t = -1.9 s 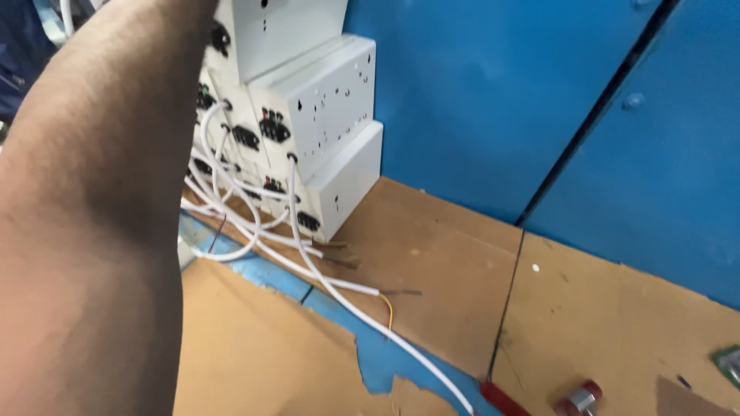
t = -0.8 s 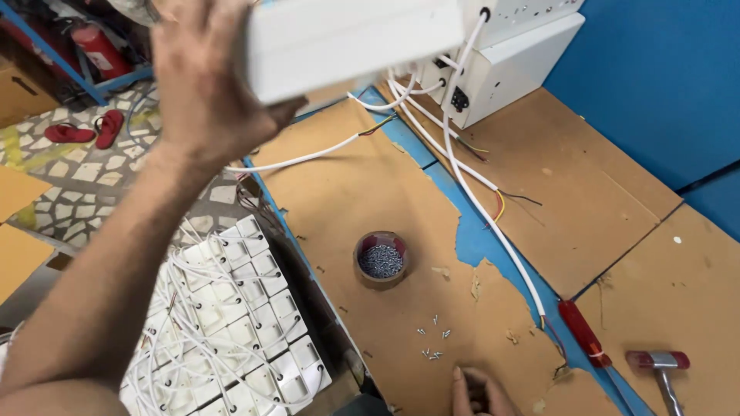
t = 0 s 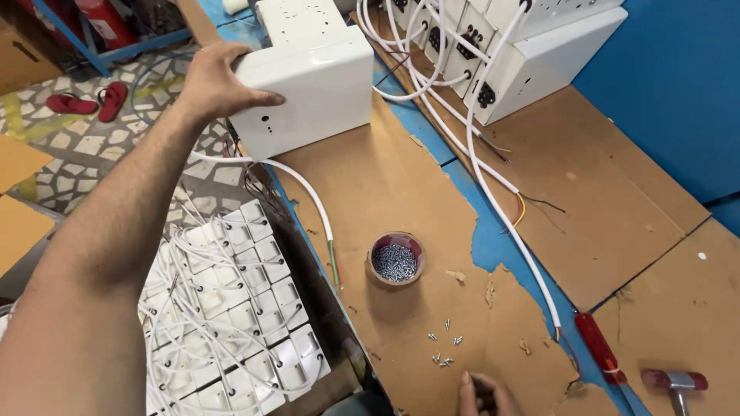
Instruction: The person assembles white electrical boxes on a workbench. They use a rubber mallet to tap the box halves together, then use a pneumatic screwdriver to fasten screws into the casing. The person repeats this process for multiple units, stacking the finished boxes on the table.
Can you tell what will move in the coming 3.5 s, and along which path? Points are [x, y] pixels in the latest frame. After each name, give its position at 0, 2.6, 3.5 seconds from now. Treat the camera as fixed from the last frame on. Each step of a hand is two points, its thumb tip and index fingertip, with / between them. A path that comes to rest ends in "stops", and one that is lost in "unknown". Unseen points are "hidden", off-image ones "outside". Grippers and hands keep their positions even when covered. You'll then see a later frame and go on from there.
white electrical box with cable: [303, 95] [301, 36] [301, 36]
white electrical box with cable: [557, 14] [497, 17] [320, 113]
left hand: [279, 103]/[251, 53] [486, 25]/outside [338, 125]/[316, 70]

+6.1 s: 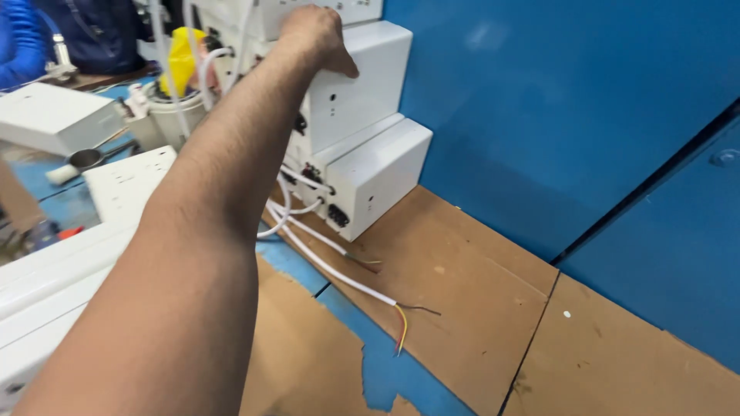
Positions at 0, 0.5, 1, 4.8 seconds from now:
white electrical box with cable: [349, 87] [349, 85] [313, 173] [198, 310]
white electrical box with cable: [324, 9] [324, 9] hidden outside
left hand: [350, 78]/[331, 47] [354, 88]/[337, 48] [299, 190]/[307, 164] outside

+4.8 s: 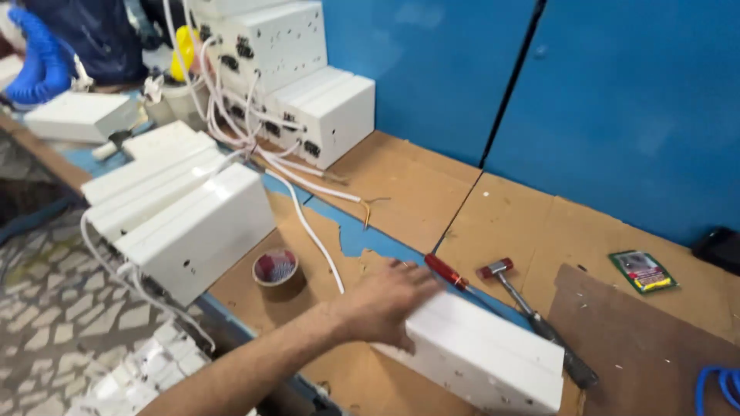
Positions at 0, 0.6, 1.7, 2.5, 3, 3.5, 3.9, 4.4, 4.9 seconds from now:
white electrical box with cable: [472, 349] [467, 333] [450, 336] [453, 334] [478, 346] [495, 347] [479, 346] [481, 337] [474, 342]
left hand: [407, 352]/[444, 285] [334, 274]/[348, 264] [434, 297]/[451, 236] [376, 347]/[375, 339] outside outside outside outside [486, 396]/[479, 313]
right hand: [576, 406]/[581, 390] [554, 354]/[556, 335] [562, 370]/[561, 348] [554, 301]/[534, 311] [507, 258]/[489, 273] [518, 305]/[516, 304] outside/[525, 390] outside/[566, 362] [550, 331]/[577, 314]

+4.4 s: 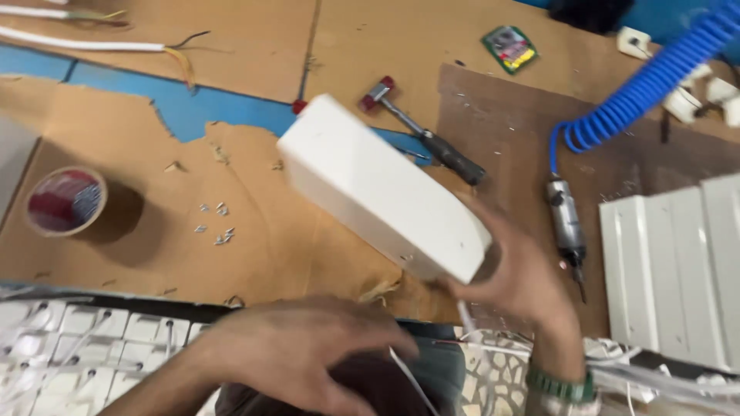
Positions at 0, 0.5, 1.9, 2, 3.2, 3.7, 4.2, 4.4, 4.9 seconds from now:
white electrical box with cable: [384, 191] [377, 200] [319, 204] [319, 204] [347, 197] [370, 196] stops
red-headed mallet: [419, 131] [419, 131] [292, 204] [246, 194] [178, 243] [503, 290] [503, 270] [505, 273] [471, 296]
left hand: outside/[409, 359] [399, 249]/[376, 165] [298, 290]/[294, 262] [260, 279]/[258, 261] [195, 303]/[208, 306] [394, 305]/[380, 244] [400, 245]/[387, 156] [401, 244]/[385, 157] [400, 243]/[383, 163]
right hand: [443, 274]/[470, 187] [447, 153]/[469, 127] [298, 241]/[297, 207] [266, 226]/[277, 165] [245, 218]/[274, 132] [483, 283]/[464, 285] [522, 251]/[485, 273] [524, 257]/[491, 280] [496, 274]/[465, 301]

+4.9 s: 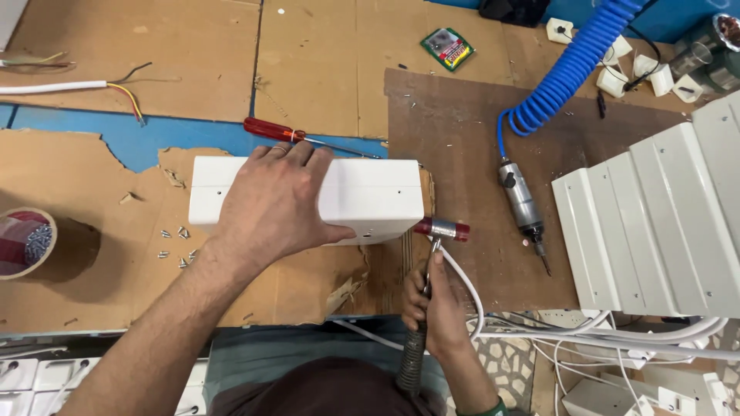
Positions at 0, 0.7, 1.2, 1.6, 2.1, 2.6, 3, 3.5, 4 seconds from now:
white electrical box with cable: [306, 200] [305, 196] [300, 194] [304, 196] [284, 199] [283, 193] [300, 195] stops
red-headed mallet: [428, 277] [432, 265] [379, 279] [391, 311] [204, 345] [253, 275] [455, 220] [445, 233] [445, 233]
silver pneumatic screwdriver: [523, 205] [523, 205] [523, 205] [523, 205] [523, 205] [523, 205] [523, 205] [528, 191] [543, 244]
left hand: [346, 237]/[316, 163] [344, 234]/[315, 162] [345, 230]/[311, 153] [199, 158]/[223, 148] [121, 173]/[201, 161] [124, 165]/[198, 158] [133, 189]/[169, 179] [117, 231]/[122, 225] [147, 245]/[146, 245]
right hand: [447, 252]/[424, 284] [453, 260]/[430, 277] [385, 274]/[380, 298] [410, 308]/[392, 319] [284, 327]/[300, 307] [322, 291]/[330, 287] [470, 249]/[483, 237] [513, 192]/[542, 198] [543, 214]/[533, 212]

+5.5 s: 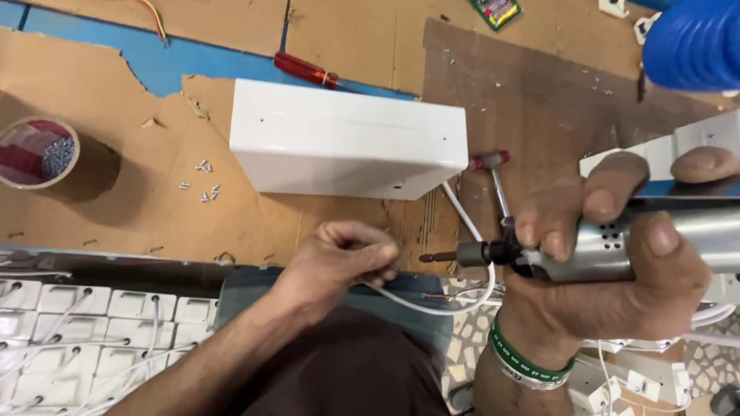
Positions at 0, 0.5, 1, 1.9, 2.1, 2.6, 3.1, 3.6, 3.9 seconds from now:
silver pneumatic screwdriver: [619, 246] [594, 223] [584, 218] [647, 110] [630, 44] [598, 31] [592, 41] [591, 36] [548, 18]
small silver screw: hidden [410, 245] [409, 241] [445, 159] [454, 138] [447, 135] hidden hidden hidden
left hand: [386, 252]/[390, 252] [393, 249]/[402, 242] [392, 245]/[400, 236] [463, 176]/[472, 117] [444, 157]/[466, 87] [438, 152]/[457, 90] [442, 156]/[447, 93] [441, 153]/[446, 103] [455, 152]/[444, 106]
right hand: [649, 226]/[674, 183] [610, 201]/[642, 164] [596, 193]/[628, 157] [601, 100]/[615, 48] [554, 46]/[568, 12] [507, 46]/[524, 12] [490, 68]/[502, 49] [483, 72]/[499, 45] [465, 67]/[491, 21]

